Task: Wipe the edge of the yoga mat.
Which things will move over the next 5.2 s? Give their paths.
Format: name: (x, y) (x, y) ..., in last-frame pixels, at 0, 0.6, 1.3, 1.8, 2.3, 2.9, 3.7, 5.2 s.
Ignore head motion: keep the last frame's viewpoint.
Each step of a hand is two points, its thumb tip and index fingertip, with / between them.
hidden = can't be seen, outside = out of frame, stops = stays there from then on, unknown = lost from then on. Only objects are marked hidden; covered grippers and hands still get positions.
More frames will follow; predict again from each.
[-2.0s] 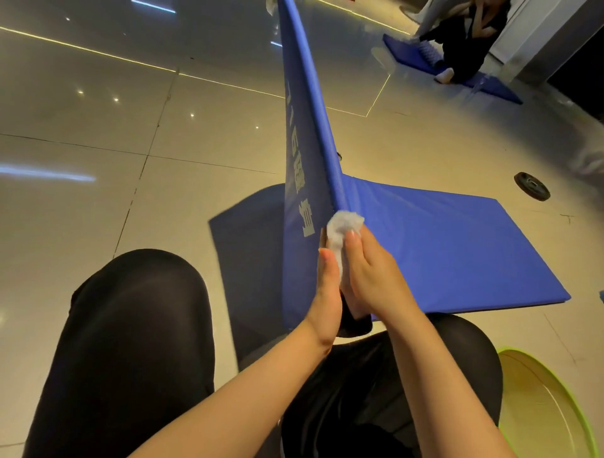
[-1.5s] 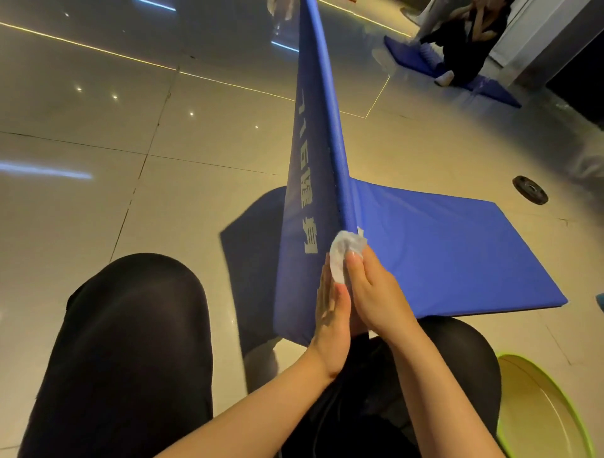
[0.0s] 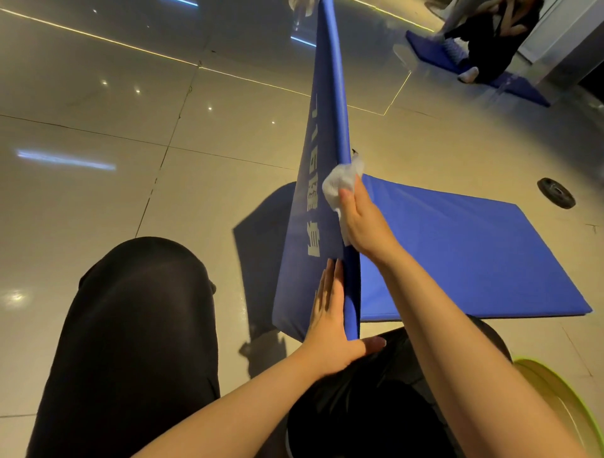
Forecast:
blue yoga mat with white lettering: (396, 236) (378, 253) (398, 234) (376, 246) (383, 241) (388, 236) (385, 243) (392, 240)
white wet wipe: (342, 182) (363, 147) (354, 146) (327, 191) (336, 237) (339, 154) (361, 117) (336, 134)
left hand: (390, 337)/(338, 259) (362, 365)/(337, 284) (315, 330)/(312, 264) (310, 332)/(311, 260) (347, 338)/(322, 281) (317, 331)/(304, 265) (318, 325)/(303, 273) (298, 323)/(298, 267)
right hand: (343, 187)/(339, 168) (358, 151)/(355, 145) (346, 152)/(358, 138) (313, 200)/(324, 176) (325, 247)/(328, 231) (334, 166)/(344, 135) (347, 124)/(371, 95) (325, 186)/(332, 147)

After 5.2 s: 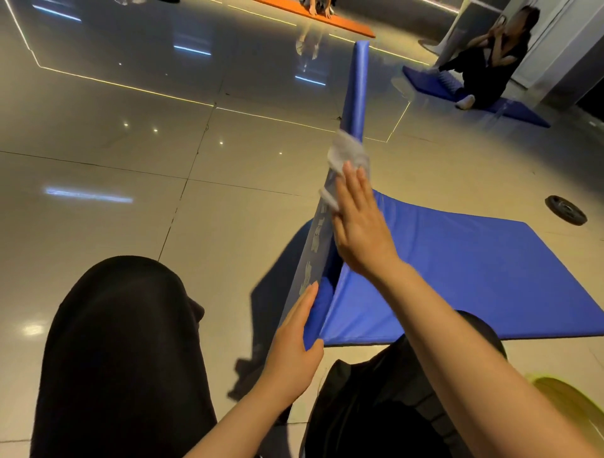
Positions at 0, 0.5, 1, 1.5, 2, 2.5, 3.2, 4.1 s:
blue yoga mat with white lettering: (401, 255) (389, 257) (374, 257) (390, 270) (404, 263) (412, 256) (405, 260) (417, 259)
white wet wipe: (344, 163) (316, 184) (297, 230) (349, 179) (362, 216) (353, 241) (341, 229) (367, 199)
left hand: (317, 337)/(316, 282) (306, 326)/(300, 276) (294, 327)/(290, 277) (300, 346)/(311, 299) (338, 306)/(336, 259) (316, 325)/(334, 278) (309, 315)/(325, 268) (315, 329)/(329, 284)
right hand: (337, 209)/(341, 174) (311, 225)/(310, 197) (294, 273)/(288, 246) (341, 204)/(341, 195) (364, 235)/(354, 212) (351, 270)/(348, 242) (333, 263)/(332, 233) (355, 225)/(360, 198)

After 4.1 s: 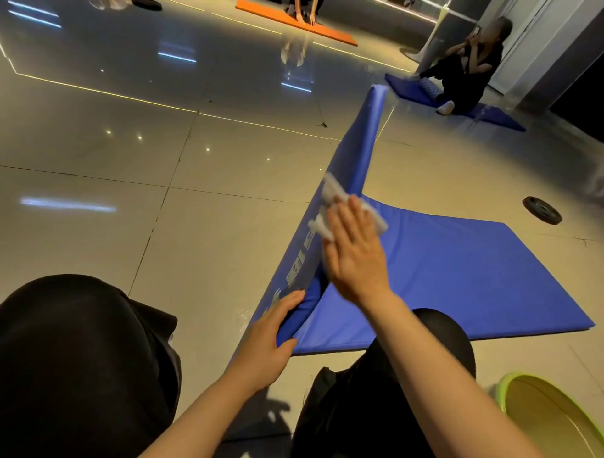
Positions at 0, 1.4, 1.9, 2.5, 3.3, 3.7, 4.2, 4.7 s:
blue yoga mat with white lettering: (392, 264) (380, 274) (378, 280) (389, 269) (407, 272) (397, 274) (396, 266) (401, 269)
white wet wipe: (342, 206) (380, 155) (392, 206) (420, 143) (382, 221) (427, 157) (351, 240) (359, 200)
left hand: (293, 339)/(306, 293) (290, 350)/(311, 303) (339, 300)/(331, 248) (290, 319)/(312, 280) (287, 326)/(310, 287) (290, 333)/(311, 287) (284, 323)/(301, 285) (285, 317)/(300, 282)
right hand: (330, 233)/(335, 205) (364, 184)/(369, 159) (379, 225)/(381, 212) (397, 162)/(403, 138) (357, 245)/(364, 217) (408, 182)/(416, 153) (331, 268)/(343, 236) (338, 227)/(342, 200)

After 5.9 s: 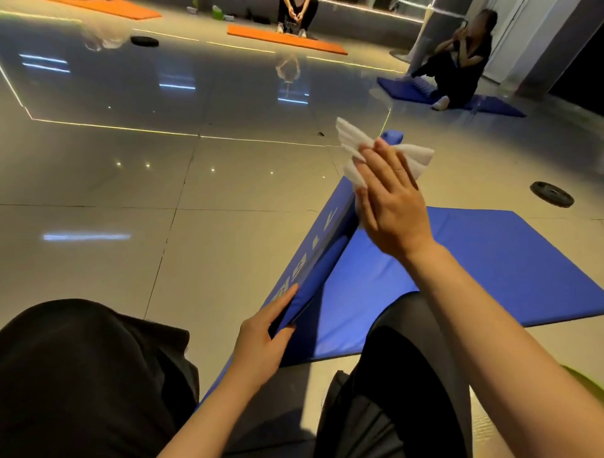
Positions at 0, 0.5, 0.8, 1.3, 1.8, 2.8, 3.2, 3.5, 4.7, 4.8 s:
blue yoga mat with white lettering: (373, 274) (372, 256) (362, 246) (361, 246) (353, 236) (294, 226) (281, 199) (267, 190) (211, 186) (208, 182)
white wet wipe: (379, 154) (294, 228) (321, 130) (295, 178) (273, 217) (154, 155) (156, 146) (86, 125) (137, 158) (129, 152)
left hand: (287, 326)/(295, 284) (264, 314)/(270, 275) (241, 322)/(256, 283) (198, 275)/(204, 249) (265, 236)/(268, 218) (42, 207)/(5, 169) (50, 181)/(29, 148) (87, 169)/(74, 143) (58, 191)/(57, 171) (57, 185)/(60, 165)
right hand: (360, 180)/(361, 153) (291, 250)/(280, 225) (313, 148)/(307, 135) (299, 166)/(288, 179) (277, 209)/(257, 211) (146, 175)/(141, 138) (141, 160)/(135, 132) (57, 139)/(63, 121) (139, 162)/(131, 141) (118, 162)/(103, 143)

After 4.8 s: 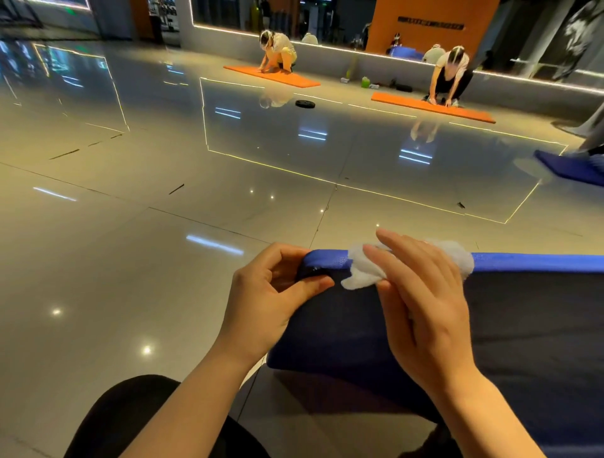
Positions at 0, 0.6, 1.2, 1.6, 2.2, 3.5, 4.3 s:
blue yoga mat with white lettering: (519, 340) (534, 343) (547, 344) (539, 346) (554, 354) outside outside
white wet wipe: (396, 261) (361, 281) (386, 279) (374, 281) (430, 290) (479, 287) (515, 276)
left hand: (330, 285)/(320, 255) (320, 284)/(316, 256) (333, 282)/(324, 252) (337, 290)/(328, 259) (336, 291)/(328, 260) (314, 282)/(317, 255) (307, 265)/(302, 242)
right hand: (384, 270)/(368, 243) (398, 267)/(389, 248) (420, 274)/(411, 258) (351, 283)/(369, 241) (435, 288)/(431, 258) (472, 283)/(477, 250) (511, 282)/(510, 247)

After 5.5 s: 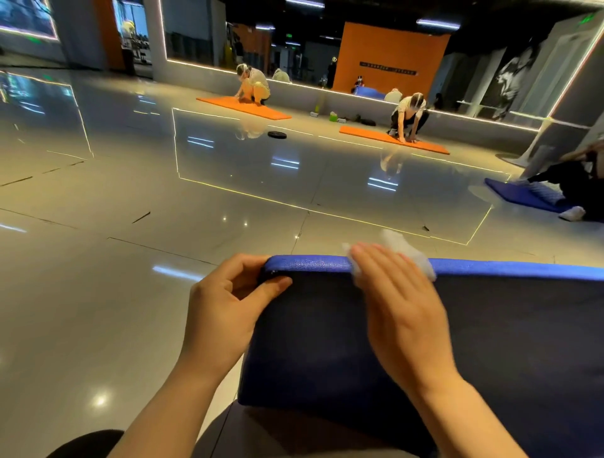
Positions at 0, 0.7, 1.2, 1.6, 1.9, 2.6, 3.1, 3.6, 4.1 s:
blue yoga mat with white lettering: (495, 354) (526, 357) (528, 351) (538, 353) (529, 358) (516, 366) (580, 382) (587, 383) (575, 387)
white wet wipe: (394, 255) (435, 286) (398, 275) (445, 257) (446, 280) (526, 300) (452, 281) (519, 283) (554, 299)
left hand: (286, 282)/(282, 259) (266, 266)/(265, 249) (279, 263)/(283, 241) (279, 263)/(276, 245) (263, 258)/(259, 242) (385, 270)/(387, 253) (392, 268)/(393, 257) (383, 261)/(382, 256) (379, 262)/(376, 259)
right hand: (372, 276)/(357, 247) (453, 288)/(448, 254) (405, 274)/(393, 249) (416, 271)/(402, 240) (447, 275)/(439, 245) (528, 314)/(519, 271) (459, 291)/(442, 261) (480, 297)/(474, 260) (553, 298)/(556, 266)

